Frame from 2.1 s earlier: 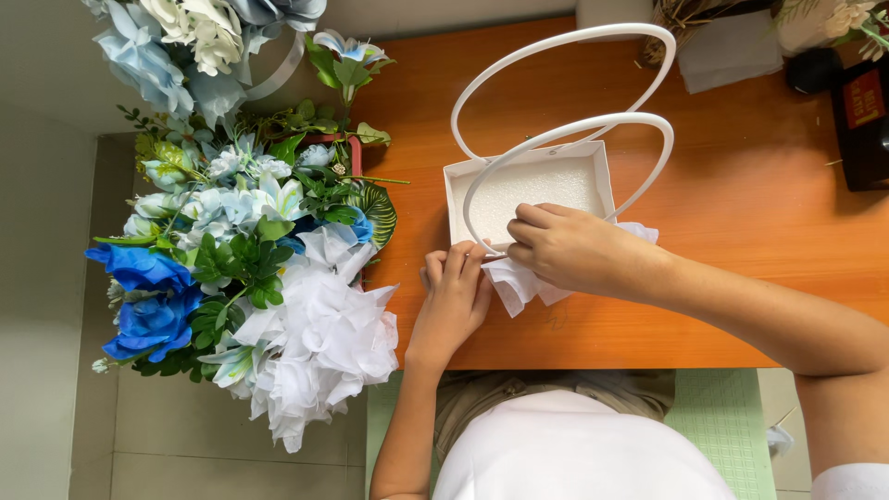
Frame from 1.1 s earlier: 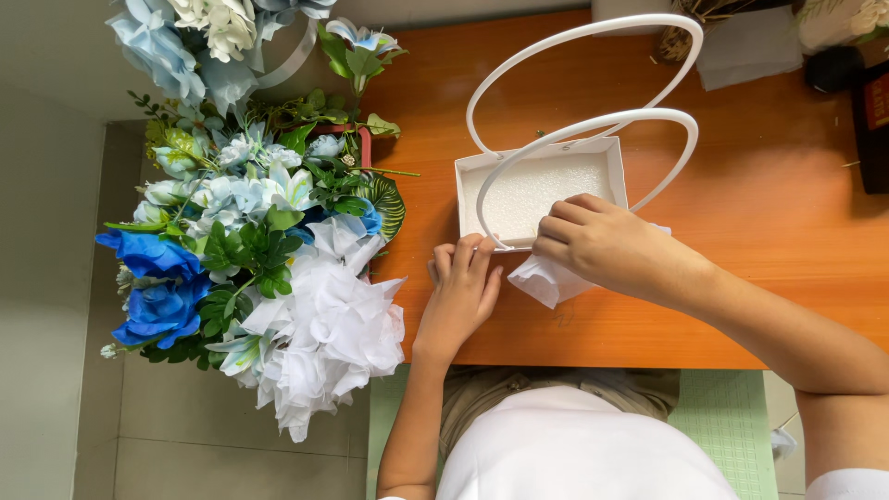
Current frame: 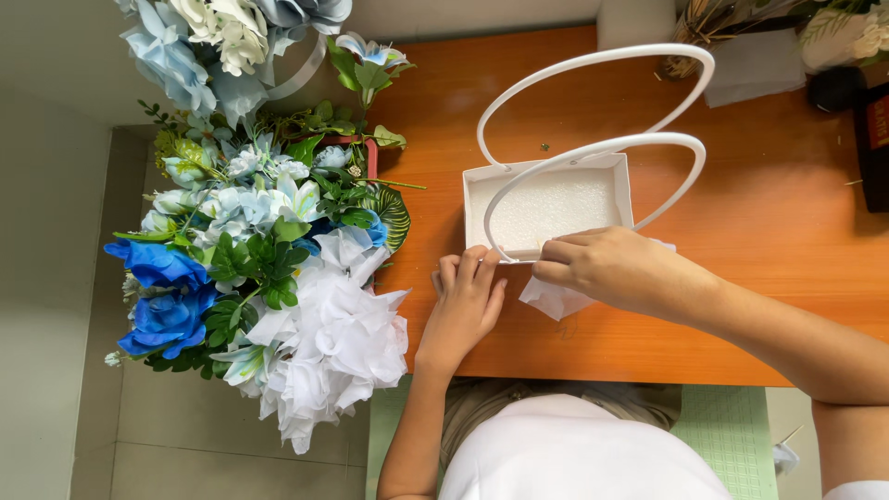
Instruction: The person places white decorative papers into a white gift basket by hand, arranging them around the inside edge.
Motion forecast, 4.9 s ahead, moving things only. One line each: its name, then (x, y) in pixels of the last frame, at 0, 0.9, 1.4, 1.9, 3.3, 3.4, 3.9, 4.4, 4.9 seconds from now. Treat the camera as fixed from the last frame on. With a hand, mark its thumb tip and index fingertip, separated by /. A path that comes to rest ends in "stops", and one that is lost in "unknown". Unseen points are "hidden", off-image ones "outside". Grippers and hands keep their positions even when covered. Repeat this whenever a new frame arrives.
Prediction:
white decorative paper on a stick: (553, 296) (555, 279) (551, 276) (539, 272) (560, 267) (558, 268) (552, 273) (551, 265) (555, 272)
left hand: (501, 282)/(501, 269) (501, 275)/(499, 272) (501, 276)/(499, 274) (504, 277)/(500, 266) (522, 303)/(552, 299) (527, 310)/(557, 301) (535, 304)/(547, 273) (545, 311)/(568, 274) (556, 339)/(577, 318)
right hand: (575, 266)/(552, 272) (583, 251)/(558, 254) (564, 252)/(552, 253) (569, 272)/(543, 251) (606, 274)/(605, 254) (604, 272)/(598, 247) (573, 257)/(565, 241) (585, 268)/(573, 228) (597, 278)/(596, 238)

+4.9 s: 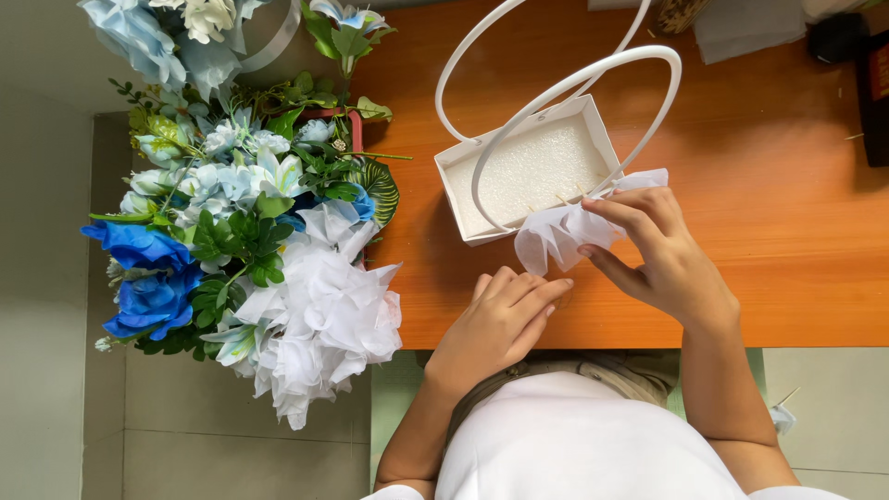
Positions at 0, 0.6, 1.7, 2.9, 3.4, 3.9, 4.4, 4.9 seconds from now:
white decorative paper on a stick: (546, 239) (552, 239) (545, 252) (530, 251) (524, 249) (523, 249) (531, 260) (520, 248)
left hand: (549, 307)/(570, 285) (541, 277)/(536, 230) (507, 262)/(530, 250) (504, 229)/(507, 207) (501, 233)/(503, 217) (499, 232)/(501, 217) (503, 230)/(501, 213) (491, 269)/(478, 217)
right hand: (589, 243)/(588, 201) (670, 228)/(681, 194) (639, 239)/(637, 213) (576, 223)/(549, 214) (589, 213)/(568, 209) (598, 213)/(569, 213) (597, 246)/(540, 229) (573, 262)/(549, 248)

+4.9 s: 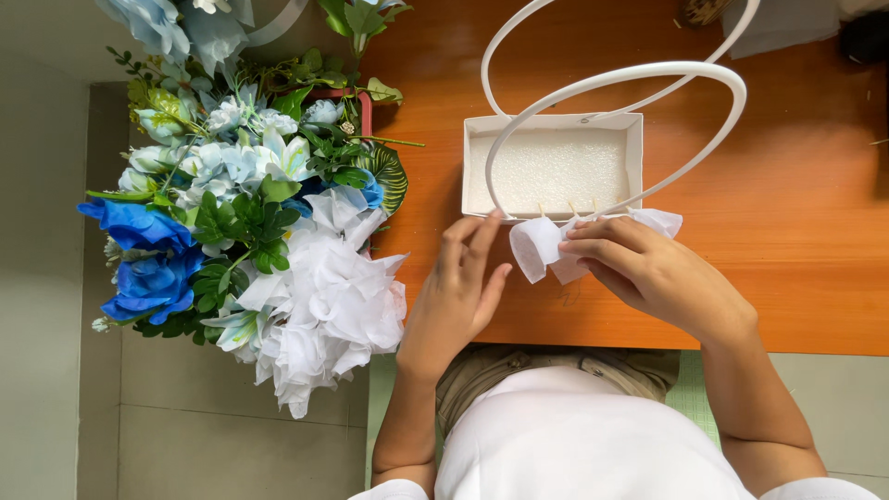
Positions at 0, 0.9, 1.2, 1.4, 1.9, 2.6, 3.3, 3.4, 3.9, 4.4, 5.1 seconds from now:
white decorative paper on a stick: (536, 246) (548, 250) (543, 249) (546, 251) (552, 244) (562, 240) (562, 241) (562, 241) (562, 244) (560, 251) (558, 251)
left hand: (505, 266)/(495, 213) (536, 273)/(548, 250) (530, 266)/(509, 229) (533, 262)/(520, 220) (513, 245)/(515, 236) (525, 257)/(559, 243) (536, 265)/(557, 261) (534, 265)/(556, 261) (532, 271)/(558, 268) (530, 268)/(557, 244) (534, 254)/(540, 223)
right hand: (590, 263)/(567, 247) (568, 254)/(552, 222) (586, 248)/(576, 213) (586, 244)/(585, 198) (578, 216)/(564, 183) (587, 217)/(571, 183) (573, 225)/(557, 195) (580, 220)/(560, 193) (573, 229)/(549, 191) (575, 237)/(545, 199) (570, 235)/(569, 203)

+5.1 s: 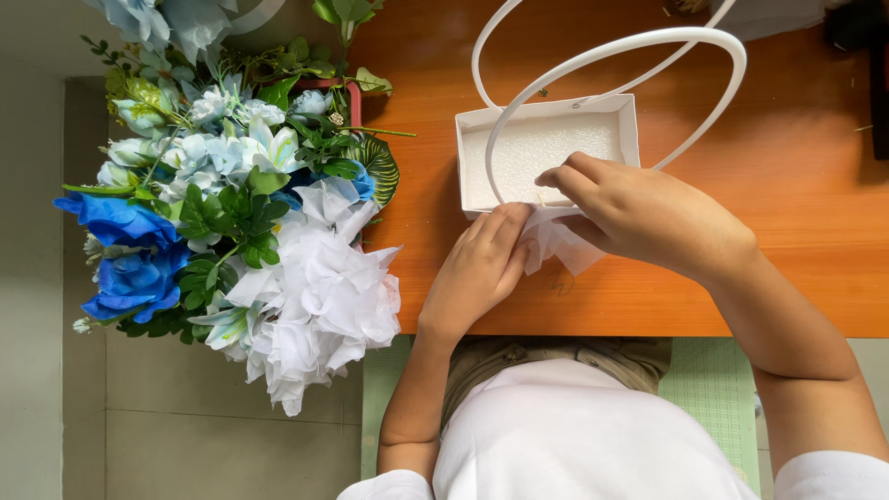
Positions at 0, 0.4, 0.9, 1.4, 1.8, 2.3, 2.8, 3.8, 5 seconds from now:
left hand: (529, 242)/(534, 210) (531, 243)/(532, 219) (527, 249)/(528, 232) (522, 246)/(524, 235) (523, 248)/(533, 204) (532, 269)/(531, 253) (502, 304)/(518, 266) (495, 277)/(491, 259) (497, 315)/(497, 287)
right hand: (565, 221)/(563, 188) (581, 215)/(572, 212) (578, 221)/(566, 224) (576, 226)/(566, 221) (566, 228)/(562, 203) (586, 231)/(572, 209) (672, 225)/(671, 213) (408, 298)/(404, 296) (379, 240)/(359, 224)

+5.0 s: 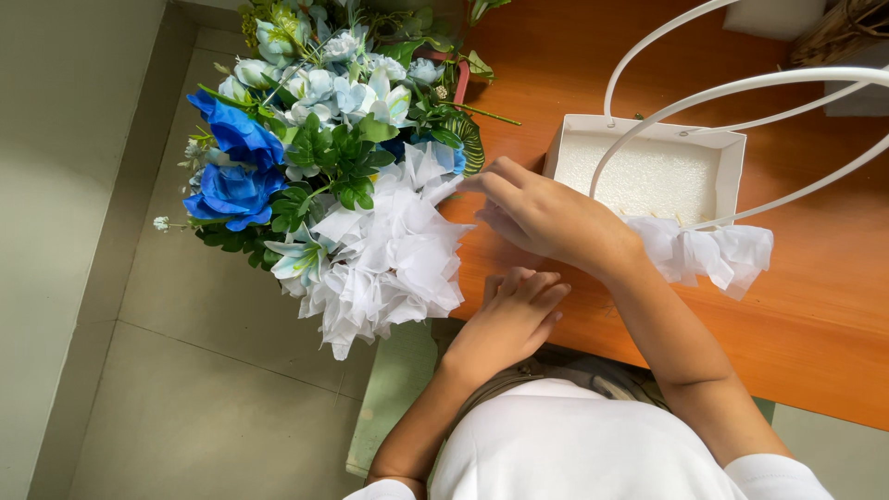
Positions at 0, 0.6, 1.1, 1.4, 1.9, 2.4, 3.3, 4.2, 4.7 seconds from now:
white decorative paper on a stick: (428, 171) (424, 172) (446, 160) (527, 130) (624, 223) (655, 335) (806, 428) (671, 341) (651, 302)
left hand: (558, 315)/(564, 289) (474, 255)/(472, 234) (470, 250)/(470, 230) (473, 250)/(475, 230) (512, 263)/(512, 222) (631, 325)/(625, 337) (619, 266)/(624, 204) (629, 283)/(662, 254) (611, 296)/(624, 287)
right hand: (484, 210)/(470, 190) (463, 200)/(442, 186) (489, 200)/(461, 168) (549, 209)/(540, 168) (687, 291)/(683, 258) (724, 339)/(718, 317) (729, 379)/(778, 365) (691, 308)/(662, 290) (651, 261)/(642, 260)

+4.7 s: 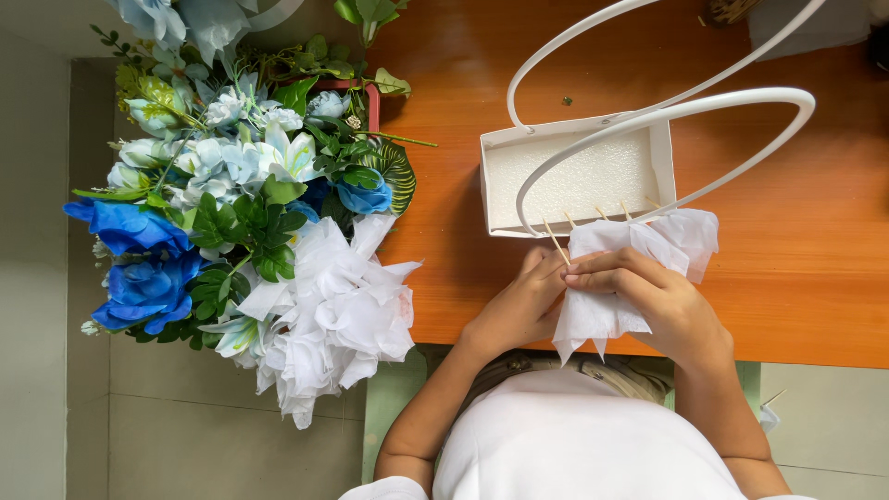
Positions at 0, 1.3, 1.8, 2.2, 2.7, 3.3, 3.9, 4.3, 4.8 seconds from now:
white decorative paper on a stick: (597, 314) (596, 301) (591, 299) (582, 296) (574, 286) (573, 281) (567, 279) (563, 268) (545, 264)
left hand: (568, 301)/(578, 290) (527, 244)/(529, 241) (527, 244)/(532, 239) (526, 243)/(531, 240) (527, 245)/(530, 244) (526, 245)/(531, 244) (526, 247)/(532, 244) (526, 246)/(531, 246) (518, 249)/(530, 244)
right hand: (582, 282)/(573, 284) (602, 268)/(574, 271) (585, 269)/(569, 272) (575, 263)/(564, 269) (566, 256)/(558, 260) (577, 252)/(560, 258) (574, 249)/(555, 256) (585, 251)/(561, 241) (576, 251)/(568, 242)

